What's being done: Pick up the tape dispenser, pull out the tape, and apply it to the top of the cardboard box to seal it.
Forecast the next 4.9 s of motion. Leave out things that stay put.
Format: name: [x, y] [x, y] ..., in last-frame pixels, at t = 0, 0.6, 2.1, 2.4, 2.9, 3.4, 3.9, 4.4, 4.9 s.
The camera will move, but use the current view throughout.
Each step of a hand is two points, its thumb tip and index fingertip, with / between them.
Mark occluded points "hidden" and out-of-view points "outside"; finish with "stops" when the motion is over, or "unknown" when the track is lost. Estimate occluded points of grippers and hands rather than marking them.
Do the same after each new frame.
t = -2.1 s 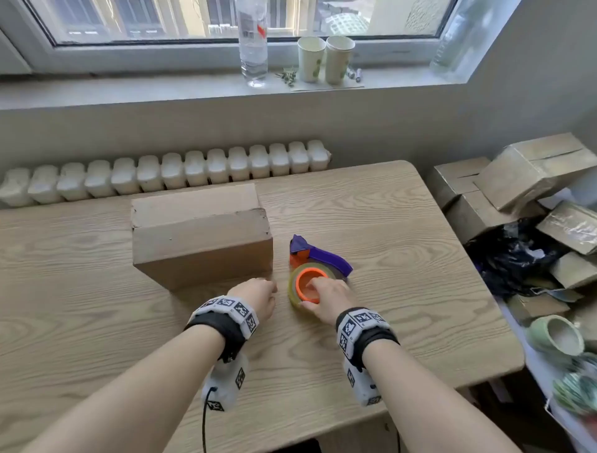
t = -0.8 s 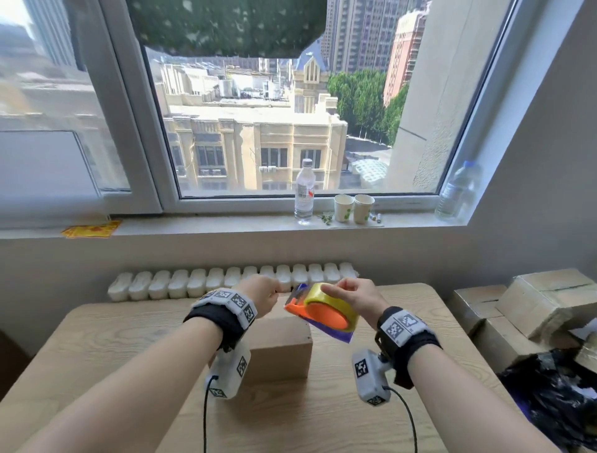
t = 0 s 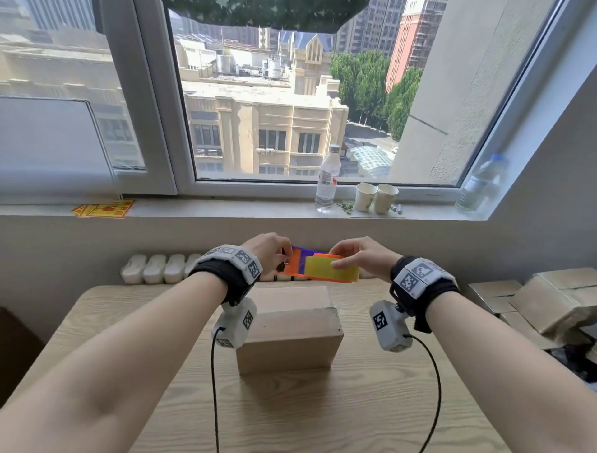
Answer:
brown cardboard box: [289, 329] [289, 329] [289, 329] [289, 329] [289, 329] [289, 329] [289, 329] [291, 320] [297, 319]
orange and purple tape dispenser: [319, 265] [323, 264] [383, 301] [382, 312] [370, 315] [363, 320] [361, 324] [360, 329] [360, 329]
left hand: [285, 256]/[288, 258] [271, 252]/[282, 240] [246, 282]/[244, 286] [234, 299]/[233, 301] [232, 309]/[231, 310] [231, 314]/[230, 311] [238, 309]/[237, 307] [246, 306]/[247, 285] [279, 323]/[262, 299]
right hand: [331, 267]/[327, 260] [322, 254]/[328, 257] [364, 281]/[380, 287] [356, 289]/[376, 298] [341, 298]/[366, 296] [338, 304]/[358, 309] [335, 305]/[357, 314] stops

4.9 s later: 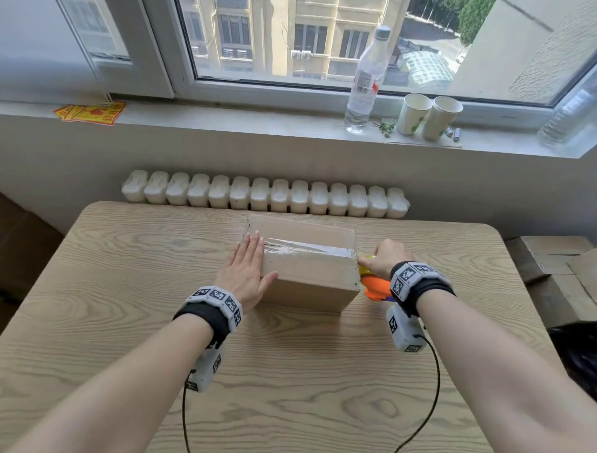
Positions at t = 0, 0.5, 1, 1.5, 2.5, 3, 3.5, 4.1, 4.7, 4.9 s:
brown cardboard box: [303, 263] [293, 264] [277, 265] [265, 264] stops
orange and purple tape dispenser: [376, 282] [371, 282] [355, 283] [370, 284] [416, 291] [405, 282] [399, 283] [392, 278] [379, 267] [378, 267]
left hand: [278, 268]/[263, 237] [336, 278]/[327, 244] [349, 289]/[342, 251] [332, 288]/[328, 249] [330, 291]/[333, 252] stops
right hand: [354, 256]/[377, 269] [352, 258]/[374, 269] [339, 256]/[360, 270] [350, 261]/[366, 269] [392, 268]/[415, 285] [398, 263]/[409, 274] [391, 268]/[407, 282] [390, 259]/[418, 268] [381, 258]/[404, 265] [381, 257]/[407, 267]

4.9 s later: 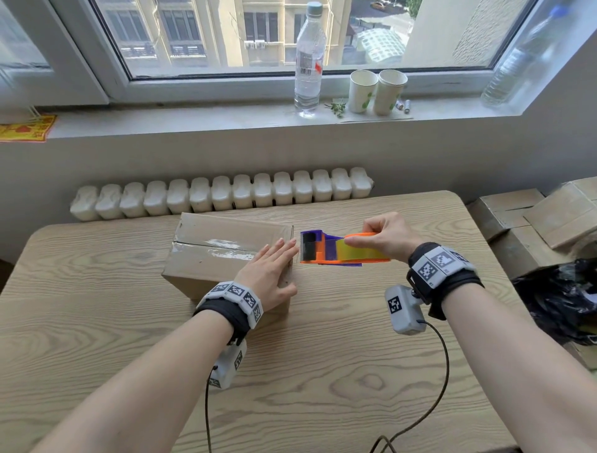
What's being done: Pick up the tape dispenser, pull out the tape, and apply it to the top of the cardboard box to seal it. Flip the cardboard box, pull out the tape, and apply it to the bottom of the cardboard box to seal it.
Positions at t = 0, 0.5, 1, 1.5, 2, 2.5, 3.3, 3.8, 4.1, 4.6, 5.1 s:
brown cardboard box: [229, 262] [229, 262] [230, 262] [233, 259] [247, 246] [258, 245] stops
orange and purple tape dispenser: [342, 248] [355, 257] [361, 245] [359, 261] [357, 270] [357, 261] [299, 241] [299, 242] [303, 237] [353, 254] [336, 286]
left hand: [296, 281]/[299, 241] [297, 282]/[300, 244] [299, 281]/[299, 252] [300, 286]/[293, 240] [268, 295]/[281, 259] [232, 279]/[261, 257] [262, 236]/[263, 238] [239, 235]/[258, 219] [235, 229]/[232, 232] [225, 236]/[223, 238] [210, 262]/[199, 273]
right hand: [344, 239]/[369, 244] [352, 245]/[379, 251] [361, 229]/[380, 238] [357, 243]/[377, 253] [356, 251]/[377, 261] [358, 243]/[379, 254] [289, 231]/[321, 230] [289, 229]/[318, 232] [300, 227]/[321, 232] [335, 230]/[358, 238] [303, 262]/[334, 267]

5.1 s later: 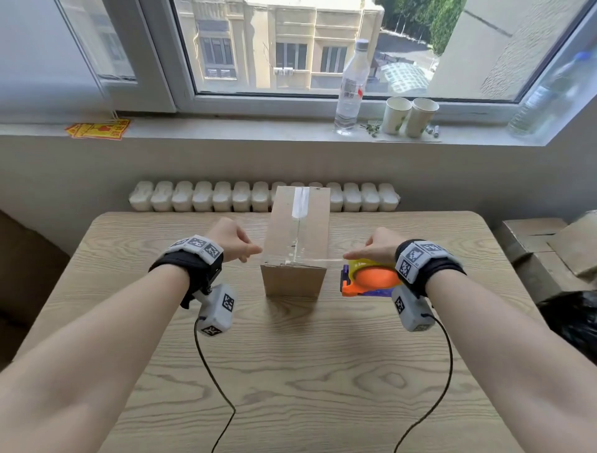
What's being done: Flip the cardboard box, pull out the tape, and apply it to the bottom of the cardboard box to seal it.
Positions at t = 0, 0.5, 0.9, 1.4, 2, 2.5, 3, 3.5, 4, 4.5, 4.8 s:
orange and purple tape dispenser: [370, 278] [359, 274] [354, 273] [356, 279] [366, 280] [389, 278] [425, 284] [414, 268] [404, 260] [412, 233] [397, 268]
left hand: [261, 247]/[251, 256] [262, 252]/[252, 262] [264, 257]/[254, 260] [282, 273]/[288, 244] [314, 290]/[317, 254] [329, 291]/[335, 260] [328, 291]/[336, 258] [331, 289]/[334, 256] [331, 289]/[337, 252] [330, 293]/[338, 254] [331, 291]/[335, 248]
right hand: [341, 255]/[370, 261] [337, 259]/[366, 262] [335, 261]/[363, 266] [335, 262]/[360, 269] [338, 260]/[365, 269] [362, 265]/[379, 275] [402, 263]/[419, 276] [397, 248]/[411, 261] [386, 243]/[406, 257] [395, 215]/[411, 235] [381, 256]/[392, 271]

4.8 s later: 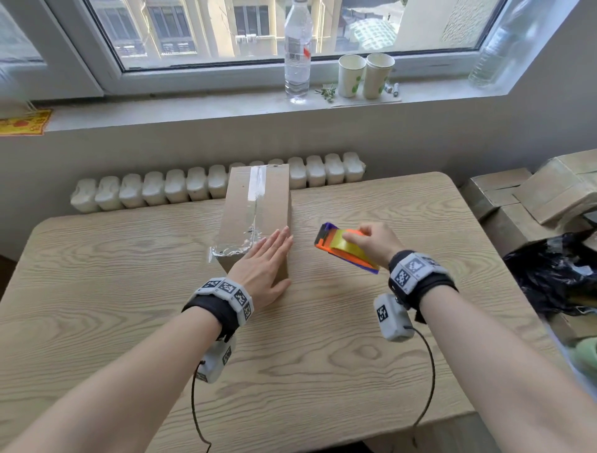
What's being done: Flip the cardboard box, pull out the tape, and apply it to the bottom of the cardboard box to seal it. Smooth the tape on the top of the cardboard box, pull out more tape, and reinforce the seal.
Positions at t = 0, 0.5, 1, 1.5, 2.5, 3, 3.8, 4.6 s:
brown cardboard box: [254, 221] [255, 225] [255, 223] [255, 223] [256, 223] [255, 223] [233, 236] [228, 252]
orange and purple tape dispenser: [347, 248] [329, 265] [325, 277] [308, 282] stops
left hand: [292, 276]/[291, 231] [251, 274]/[236, 239] [242, 270]/[228, 237] [235, 263]/[217, 238] [229, 255]/[234, 241] [230, 255]/[233, 243] [211, 268]/[223, 265] [171, 272]/[200, 241]
right hand: [341, 233]/[354, 246] [318, 282]/[332, 283] [318, 279]/[333, 279] [282, 251]/[291, 229] [282, 266]/[281, 230] [286, 250]/[280, 232] [234, 278]/[256, 229] [283, 260]/[264, 223]

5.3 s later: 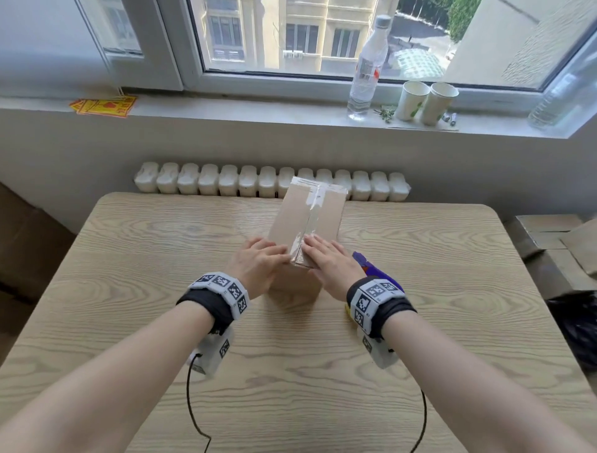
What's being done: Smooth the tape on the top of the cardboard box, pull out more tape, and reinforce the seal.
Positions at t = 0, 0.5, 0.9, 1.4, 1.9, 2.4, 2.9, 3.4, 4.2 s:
brown cardboard box: [306, 233] [319, 228] [322, 226] [321, 235] stops
orange and purple tape dispenser: [372, 285] [372, 284] [383, 275] [399, 203] [387, 196] [395, 212] [429, 214] [425, 259] [396, 258]
left hand: [274, 274]/[288, 260] [279, 265]/[301, 254] [297, 256]/[305, 250] [326, 186]/[355, 180] [339, 190]/[334, 190] [317, 189]/[316, 190] [311, 186]/[310, 189] [295, 234]/[291, 237] [293, 249]/[285, 253]
right hand: [310, 266]/[300, 239] [350, 287]/[364, 284] [362, 295]/[375, 289] [389, 219]/[400, 215] [372, 208]/[384, 198] [382, 202]/[396, 208] [405, 188]/[420, 204] [395, 232]/[430, 238] [368, 246]/[400, 247]

